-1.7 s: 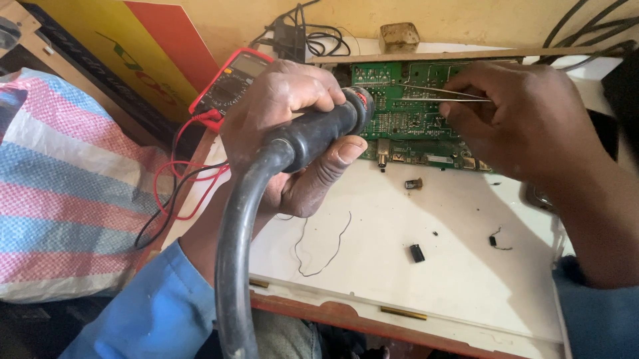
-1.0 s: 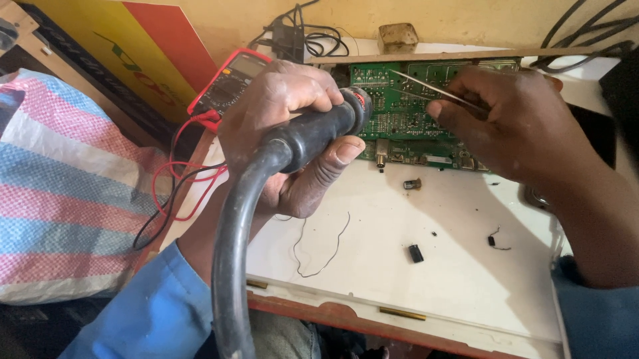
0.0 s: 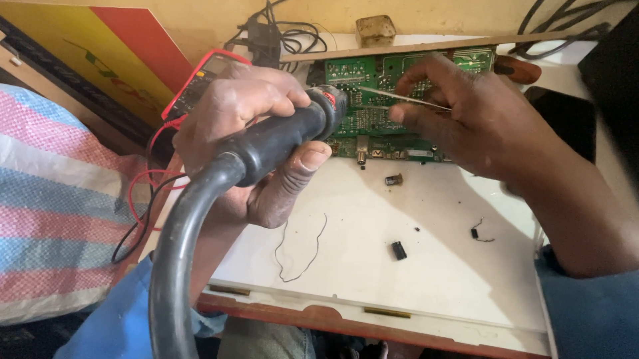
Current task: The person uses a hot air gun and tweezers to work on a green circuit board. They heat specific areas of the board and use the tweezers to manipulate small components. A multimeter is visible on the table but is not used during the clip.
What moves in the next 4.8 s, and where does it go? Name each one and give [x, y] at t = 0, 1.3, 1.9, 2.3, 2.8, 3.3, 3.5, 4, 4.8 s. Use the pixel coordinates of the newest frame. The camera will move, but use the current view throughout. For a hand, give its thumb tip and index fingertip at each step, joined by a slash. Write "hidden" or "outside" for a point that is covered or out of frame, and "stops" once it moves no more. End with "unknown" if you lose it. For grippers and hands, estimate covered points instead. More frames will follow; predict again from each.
black hot air gun: [282, 139] [278, 138] [270, 137] [268, 136] [273, 136] stops
right hand: [395, 111]/[404, 92] [395, 114]/[384, 88] [401, 103]/[393, 83] [407, 101]/[401, 82] [409, 104]/[401, 85] [399, 111]/[395, 87] [398, 111]/[390, 88] [393, 113]/[388, 91] [399, 109]/[392, 91]

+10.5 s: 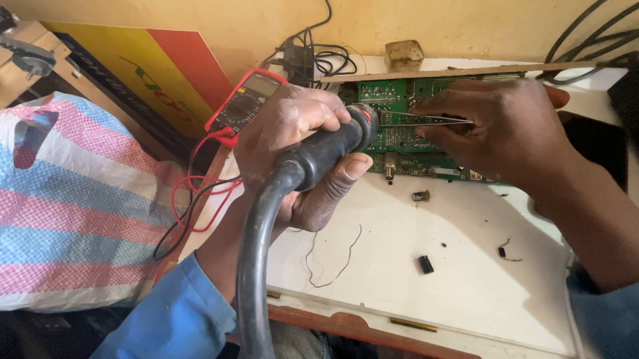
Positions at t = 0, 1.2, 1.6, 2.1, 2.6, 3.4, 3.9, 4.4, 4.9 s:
metal tweezers: [428, 121] [428, 120] [431, 116] [428, 117] [431, 114] [438, 113] stops
right hand: [419, 128]/[414, 111] [420, 128]/[413, 112] [424, 121]/[419, 108] [430, 116]/[418, 111] [427, 118]/[421, 108] [428, 119]/[431, 111] [431, 118]/[434, 107] [431, 122]/[438, 109] [430, 124]/[436, 107]

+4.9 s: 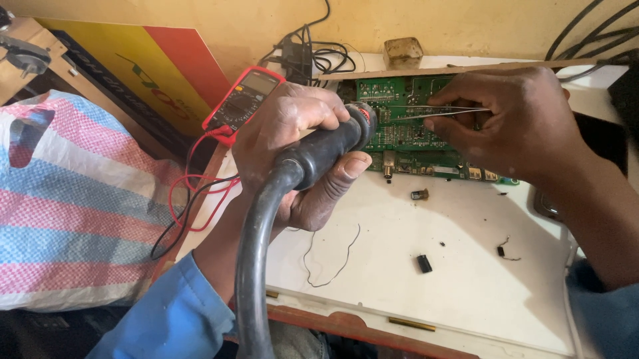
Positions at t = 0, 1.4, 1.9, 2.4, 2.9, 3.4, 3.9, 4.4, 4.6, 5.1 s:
black hot air gun: [323, 148] [321, 147] [321, 149] [321, 149] [322, 148] [321, 148] [308, 147] [307, 145] [314, 147] [320, 147]
left hand: [359, 160]/[333, 128] [356, 157]/[331, 127] [358, 157]/[332, 130] [358, 158]/[332, 129] [356, 159]/[333, 129] [354, 159]/[331, 130] [341, 146]/[316, 126] [340, 144]/[313, 123] [347, 147]/[321, 126] [355, 152]/[329, 129]
right hand: [428, 122]/[434, 105] [429, 121]/[437, 104] [429, 120]/[436, 104] [428, 119]/[436, 106] [427, 123]/[432, 106] [427, 122]/[435, 107] [426, 120]/[435, 108] [431, 126]/[437, 106] [435, 128]/[441, 106] [438, 125]/[447, 115]

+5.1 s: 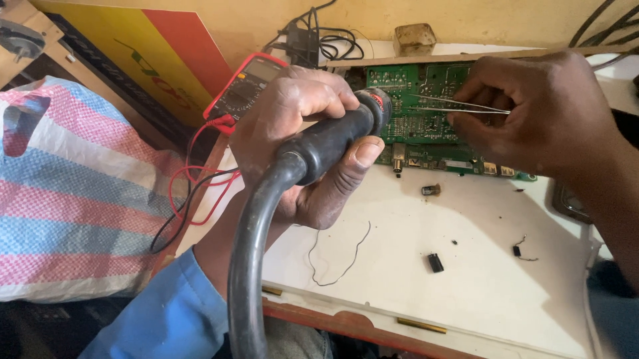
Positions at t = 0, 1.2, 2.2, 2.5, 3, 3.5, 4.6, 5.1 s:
black hot air gun: [330, 138] [330, 142] [318, 137] [319, 138] [319, 139] [332, 149] [360, 161] [361, 163]
metal tweezers: [461, 107] [443, 114] [449, 122] [447, 127] [437, 140] [485, 111] [481, 133] [470, 135]
left hand: [369, 143]/[340, 117] [371, 146]/[341, 120] [357, 138]/[327, 112] [357, 139]/[327, 116] [358, 141]/[329, 115] [371, 153]/[344, 123] [394, 180]/[372, 136] [399, 182]/[378, 136]
right hand: [453, 116]/[463, 106] [442, 118]/[450, 108] [445, 126]/[448, 113] [447, 138]/[450, 125] [433, 155]/[436, 140] [471, 123]/[485, 111] [492, 142]/[510, 132] [485, 145]/[497, 137]

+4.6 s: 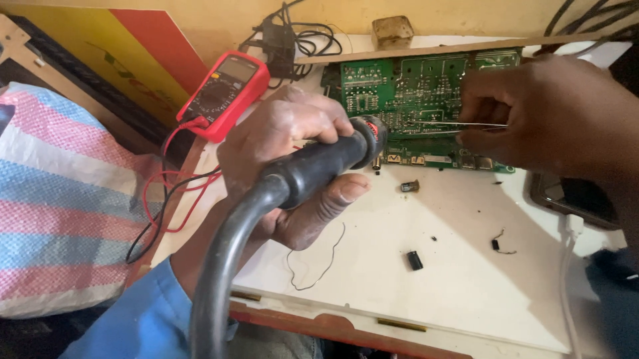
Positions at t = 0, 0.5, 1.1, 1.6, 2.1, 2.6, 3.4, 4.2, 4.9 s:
metal tweezers: [459, 127] [448, 129] [448, 130] [445, 130] stops
left hand: [356, 184]/[334, 138] [363, 185]/[341, 137] [361, 185]/[342, 140] [361, 189]/[342, 137] [363, 187]/[340, 138] [363, 189]/[340, 140] [367, 186]/[340, 142] stops
right hand: [470, 136]/[488, 125] [462, 139]/[474, 130] [468, 141]/[476, 134] [468, 142]/[478, 132] [468, 143]/[479, 131] [465, 144]/[471, 133] [467, 145]/[473, 138] stops

